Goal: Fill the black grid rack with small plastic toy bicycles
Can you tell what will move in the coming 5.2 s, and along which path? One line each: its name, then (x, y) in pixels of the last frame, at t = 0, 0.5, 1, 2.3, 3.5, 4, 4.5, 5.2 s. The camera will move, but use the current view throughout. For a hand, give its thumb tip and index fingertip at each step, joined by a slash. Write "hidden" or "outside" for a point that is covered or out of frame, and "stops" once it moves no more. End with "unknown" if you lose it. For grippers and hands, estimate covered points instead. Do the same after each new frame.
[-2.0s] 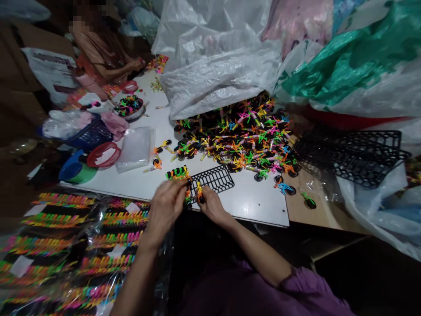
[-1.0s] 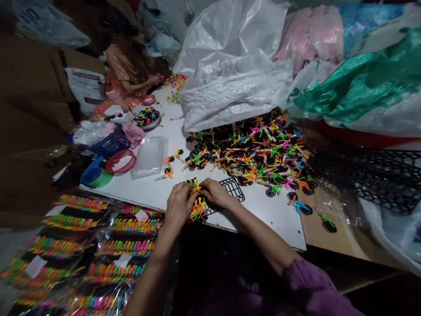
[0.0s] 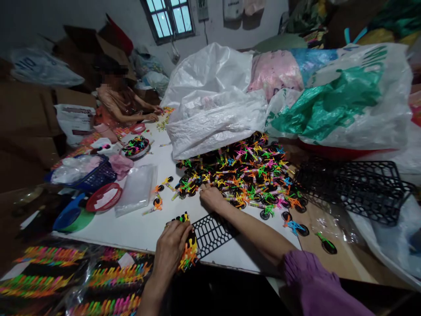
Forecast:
orange toy bicycle: hidden (211, 204) (207, 208) (191, 216) hidden hidden hidden hidden
yellow and pink toy bicycle: hidden hidden hidden hidden (205, 205) (202, 221) (210, 234) (197, 245)
left hand: (191, 229)/(192, 224) (192, 235)/(192, 229) (191, 225)/(191, 222) (193, 224)/(194, 218) (193, 228)/(194, 224) (206, 222)/(200, 206) (192, 251)/(194, 242) (199, 257)/(203, 250)
right hand: (205, 196)/(203, 196) (216, 211)/(216, 208) (208, 224)/(206, 219) (197, 224)/(193, 221) (209, 211)/(213, 210) (208, 238)/(213, 234) (201, 242)/(202, 240) (204, 251)/(203, 250)

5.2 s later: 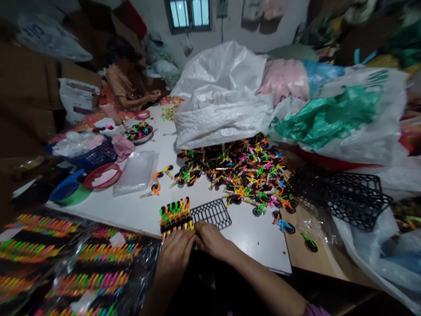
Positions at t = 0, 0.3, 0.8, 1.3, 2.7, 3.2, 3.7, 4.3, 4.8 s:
black grid rack: (197, 219) (199, 222) (197, 222) (198, 224) (201, 222) (198, 229) (200, 231) (199, 220) (199, 217)
orange toy bicycle: hidden hidden (204, 192) (205, 192) (199, 205) (195, 206) (195, 206) hidden hidden
yellow and pink toy bicycle: hidden hidden hidden hidden (219, 200) (216, 198) (209, 203) (210, 220) (202, 226)
left hand: (193, 236)/(197, 231) (190, 241)/(197, 234) (191, 241)/(197, 234) (191, 229)/(190, 220) (197, 213)/(198, 204) (198, 216)/(199, 213) (196, 217)/(197, 212) (193, 206)/(196, 204) (195, 214)/(196, 206)
right hand: (197, 234)/(195, 233) (213, 182)/(210, 183) (206, 200)/(206, 199) (209, 196)/(211, 195) (202, 214)/(195, 209) (215, 210)/(210, 211) (213, 210)/(209, 211) (207, 226)/(206, 224) (210, 237)/(201, 231)

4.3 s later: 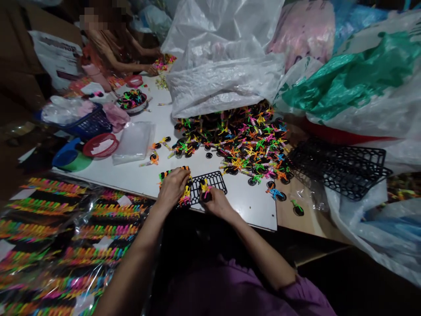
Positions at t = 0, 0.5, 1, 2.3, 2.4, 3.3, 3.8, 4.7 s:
black grid rack: (195, 188) (195, 184) (195, 185) (190, 192) (190, 194) (189, 196) (189, 194) (192, 195)
yellow and pink toy bicycle: (205, 188) (198, 192) (193, 187) hidden hidden hidden hidden hidden
orange toy bicycle: hidden hidden hidden (195, 169) (194, 169) (194, 169) (193, 178) (192, 176)
left hand: (190, 175)/(193, 173) (190, 181)/(192, 174) (191, 199)/(197, 195) (187, 182)/(191, 178) (189, 182)/(192, 178) (194, 179)/(190, 175) (191, 183)/(193, 177) (192, 186)/(194, 184)
right hand: (204, 193)/(203, 192) (206, 202)/(197, 197) (196, 199)/(194, 198) (206, 170)/(207, 170) (205, 169)/(205, 170) (197, 181)/(196, 178) (197, 185)/(192, 183) (204, 159)/(201, 159)

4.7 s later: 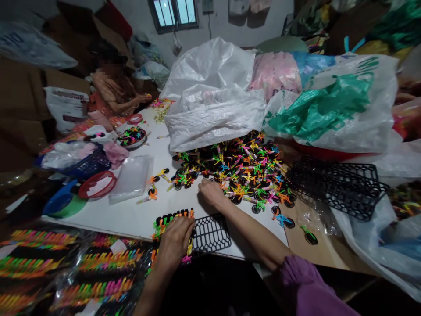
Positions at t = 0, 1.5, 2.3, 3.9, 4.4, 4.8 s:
black grid rack: (193, 236) (186, 227) (186, 226) (186, 232) (187, 230) (187, 235)
orange and pink toy bicycle: hidden (212, 199) (191, 224) hidden hidden hidden
orange and green toy bicycle: hidden hidden hidden (208, 197) (195, 208) (191, 207)
left hand: (193, 224)/(195, 222) (189, 213)/(183, 203) (195, 237)/(197, 230) (191, 216)/(195, 213) (197, 214)/(194, 204) (195, 215)/(198, 214)
right hand: (203, 190)/(200, 191) (204, 217)/(209, 217) (197, 235)/(194, 233) (200, 211)/(204, 209) (201, 218)/(196, 212) (197, 219)/(195, 214)

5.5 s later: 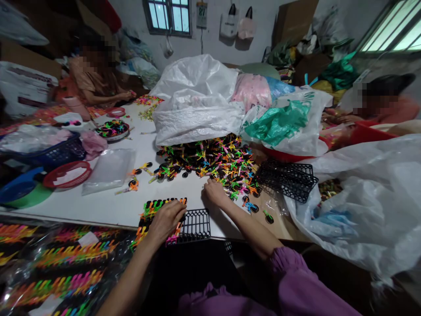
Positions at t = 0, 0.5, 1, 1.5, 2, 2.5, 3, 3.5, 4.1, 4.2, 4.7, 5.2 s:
black grid rack: (176, 226) (176, 224) (168, 211) (164, 202) (164, 202) (164, 202) (164, 203) (165, 211) (165, 211) (166, 213) (166, 213) (160, 213)
yellow-orange toy bicycle: hidden (190, 183) (188, 183) (182, 188) (176, 197) (180, 201) (175, 206) (172, 210) (173, 214) (173, 214) (173, 214) hidden
green toy bicycle: hidden hidden hidden hidden hidden hidden hidden hidden (196, 169) (195, 171) (191, 181) (186, 191)
left hand: (187, 210)/(188, 211) (186, 209)/(187, 211) (175, 197)/(176, 198) (189, 190)/(187, 189) (184, 202)/(184, 189) (171, 203)/(169, 190) (171, 213)/(173, 208) (173, 219)/(178, 216) (170, 229)/(176, 228) (171, 228)/(177, 229) (172, 222)/(176, 224) (166, 204)/(167, 200)
right hand: (208, 188)/(207, 189) (193, 192)/(191, 192) (194, 186)/(197, 188) (187, 208)/(188, 205) (179, 218)/(185, 219) (183, 213)/(187, 212) (176, 214)/(174, 212) (177, 221)/(175, 221) (200, 181)/(197, 180) (199, 183)/(196, 181) (188, 174)/(190, 175) (181, 204)/(180, 201)

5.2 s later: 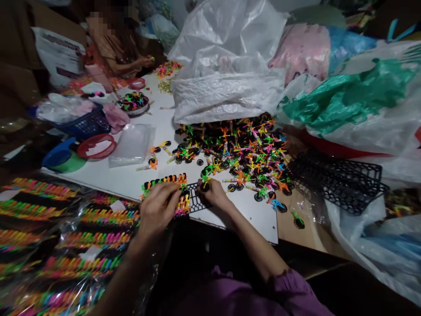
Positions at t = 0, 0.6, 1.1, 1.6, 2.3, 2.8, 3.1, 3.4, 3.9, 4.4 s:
green toy bicycle: (205, 180) (189, 175) (192, 179) stops
green toy bicycle: hidden hidden hidden hidden (218, 190) (202, 200) (196, 204) (190, 199) stops
left hand: (182, 192)/(184, 187) (192, 183)/(193, 183) (181, 181)/(186, 178) (193, 187)/(195, 186) (183, 188)/(192, 183) (191, 185)/(192, 185) (190, 188)/(192, 185) (190, 212)/(195, 206) (187, 215)/(196, 209) (188, 216)/(198, 210)
right hand: (198, 189)/(197, 186) (194, 189)/(191, 187) (207, 159)/(207, 157) unknown

